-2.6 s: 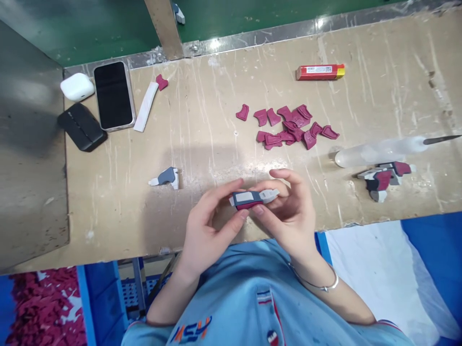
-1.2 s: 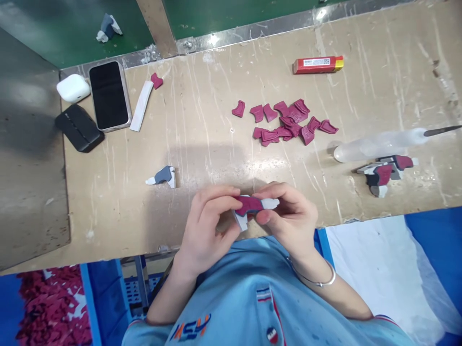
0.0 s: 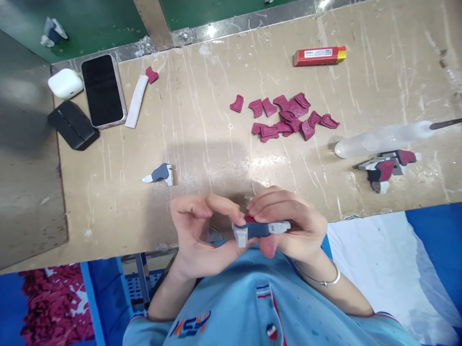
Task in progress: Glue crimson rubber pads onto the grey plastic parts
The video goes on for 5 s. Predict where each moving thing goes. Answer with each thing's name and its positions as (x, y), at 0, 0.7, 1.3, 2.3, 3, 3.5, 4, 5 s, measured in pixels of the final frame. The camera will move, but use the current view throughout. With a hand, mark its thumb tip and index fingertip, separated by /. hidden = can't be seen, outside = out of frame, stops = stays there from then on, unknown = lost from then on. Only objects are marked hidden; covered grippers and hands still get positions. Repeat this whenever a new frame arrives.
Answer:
grey plastic part with crimson pad: (257, 230) (257, 223) (264, 238) (261, 226) (256, 228) (251, 230) (254, 209) (377, 178)
left hand: (270, 244)/(218, 227) (269, 239)/(214, 221) (271, 257)/(230, 213) (248, 229)/(221, 229) (252, 235)/(226, 233) (269, 250)/(234, 209) unknown
right hand: (257, 261)/(253, 227) (252, 235)/(287, 223) (251, 248)/(315, 268) (255, 243)/(313, 212) (254, 235)/(301, 257) (263, 239)/(302, 251) (251, 214)/(256, 195) (384, 183)/(388, 177)

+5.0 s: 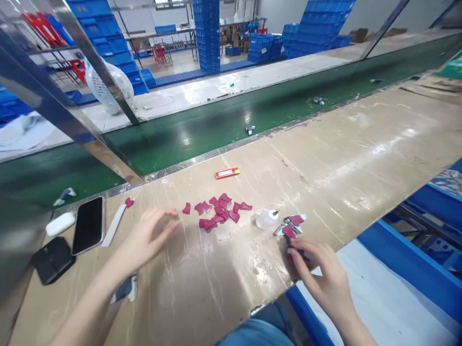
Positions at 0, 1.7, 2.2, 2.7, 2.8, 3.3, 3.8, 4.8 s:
grey plastic part with crimson pad: (291, 242) (324, 244) stops
grey and blue plastic part: (249, 129) hidden (183, 288) (192, 288) stops
translucent glue bottle: (266, 219) (264, 223) (243, 259) (236, 271) (234, 274) (229, 284) (233, 284) (227, 284)
right hand: (289, 249)/(288, 244) (270, 208)/(261, 223) (248, 252)/(236, 254) unknown

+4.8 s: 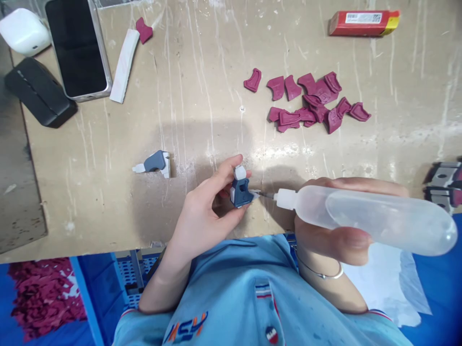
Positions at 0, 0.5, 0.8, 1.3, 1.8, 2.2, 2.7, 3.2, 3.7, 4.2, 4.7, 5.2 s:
grey and blue plastic part: (241, 189) (241, 191) (239, 191) (239, 193) (236, 193) (239, 193) (243, 195) (246, 195) (246, 197) (253, 200) (270, 198) (277, 204)
translucent glue bottle: (350, 206) (350, 205) (350, 206) (454, 139) stops
crimson rubber pad: (334, 120) (334, 120) (334, 120) (334, 120) (326, 117) (322, 115) (254, 207) (250, 199) (242, 198) (246, 202) (268, 207) (268, 213)
left hand: (242, 204)/(243, 158) (241, 206)/(245, 158) (242, 204)/(243, 159) (242, 200)/(235, 161) (239, 199)/(233, 159) (244, 204)/(239, 161) (246, 213)/(244, 161) (249, 209)/(247, 157) (265, 212)/(248, 151) (245, 207)/(265, 161) (266, 210)/(226, 198) (269, 216)/(218, 217)

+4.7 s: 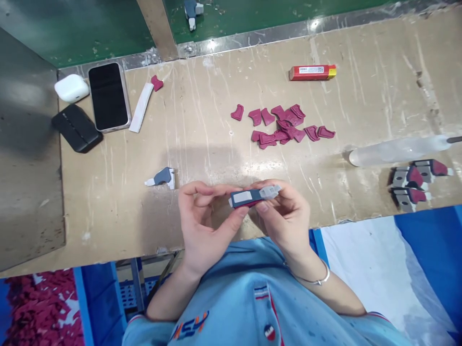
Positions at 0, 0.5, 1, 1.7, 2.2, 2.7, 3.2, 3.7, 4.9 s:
grey and blue plastic part: (251, 197) (255, 201) (255, 213) (261, 230) (343, 193) (434, 166) (428, 171) hidden hidden
grey and blue plastic part: hidden hidden hidden hidden outside outside outside outside (323, 204)
crimson rubber pad: (251, 205) (251, 208) (250, 212) (254, 219) hidden hidden hidden hidden hidden
left hand: (249, 207)/(219, 198) (250, 209)/(213, 213) (248, 234)/(226, 198) (246, 223)/(250, 221) (257, 169)/(256, 140) (308, 46)/(305, 48) outside outside (258, 214)/(262, 182)
right hand: (253, 204)/(257, 191) (253, 206)/(250, 197) (262, 225)/(261, 210) (261, 249)/(259, 226) (347, 196)/(333, 192) (384, 192)/(420, 180) (364, 182)/(420, 161) (361, 165)/(396, 148) (299, 201)/(261, 172)

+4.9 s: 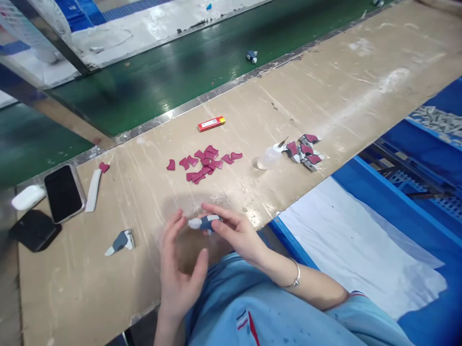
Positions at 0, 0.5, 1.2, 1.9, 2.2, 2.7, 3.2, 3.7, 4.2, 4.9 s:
grey and blue plastic part: (205, 223) (178, 234) (184, 234) (173, 232) stops
translucent glue bottle: (269, 157) (269, 157) (260, 164) (232, 205) (229, 209) (236, 221) (239, 223) (223, 233) (231, 219) (234, 212)
left hand: (203, 241)/(187, 217) (200, 235)/(185, 210) (195, 239)/(180, 216) (192, 239)/(181, 211) (192, 239)/(181, 211) (191, 242)/(180, 210) (192, 240)/(179, 211) (191, 244)/(179, 210) (193, 241)/(180, 211) (192, 239)/(180, 211)
right hand: (209, 222)/(193, 207) (197, 240)/(176, 220) (259, 154)/(246, 172) (216, 214)/(214, 204) (208, 220)/(211, 205) (215, 235)/(215, 217) (215, 233)/(213, 213) (203, 245)/(197, 221) (208, 235)/(208, 210) (219, 222)/(215, 208)

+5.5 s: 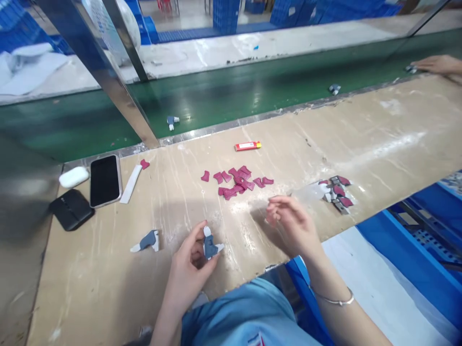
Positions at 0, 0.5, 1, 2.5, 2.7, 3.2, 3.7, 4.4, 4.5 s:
crimson rubber pad: (268, 181) (267, 185) (220, 250) (219, 244) (217, 242) (214, 249) (219, 248) (213, 251) (212, 251)
left hand: (214, 249)/(204, 222) (215, 250)/(206, 223) (219, 260)/(214, 222) (216, 254)/(208, 220) (216, 251)/(208, 218) (220, 254)/(209, 222) (221, 248)/(221, 237) (224, 257)/(208, 240) (225, 257)/(205, 238)
right hand: (281, 204)/(271, 197) (276, 185)/(266, 189) (231, 255)/(219, 255) (232, 246)/(215, 236) (232, 250)/(216, 240) (231, 261)/(217, 245) (229, 254)/(220, 251) (226, 256)/(211, 252) (225, 257)/(212, 253)

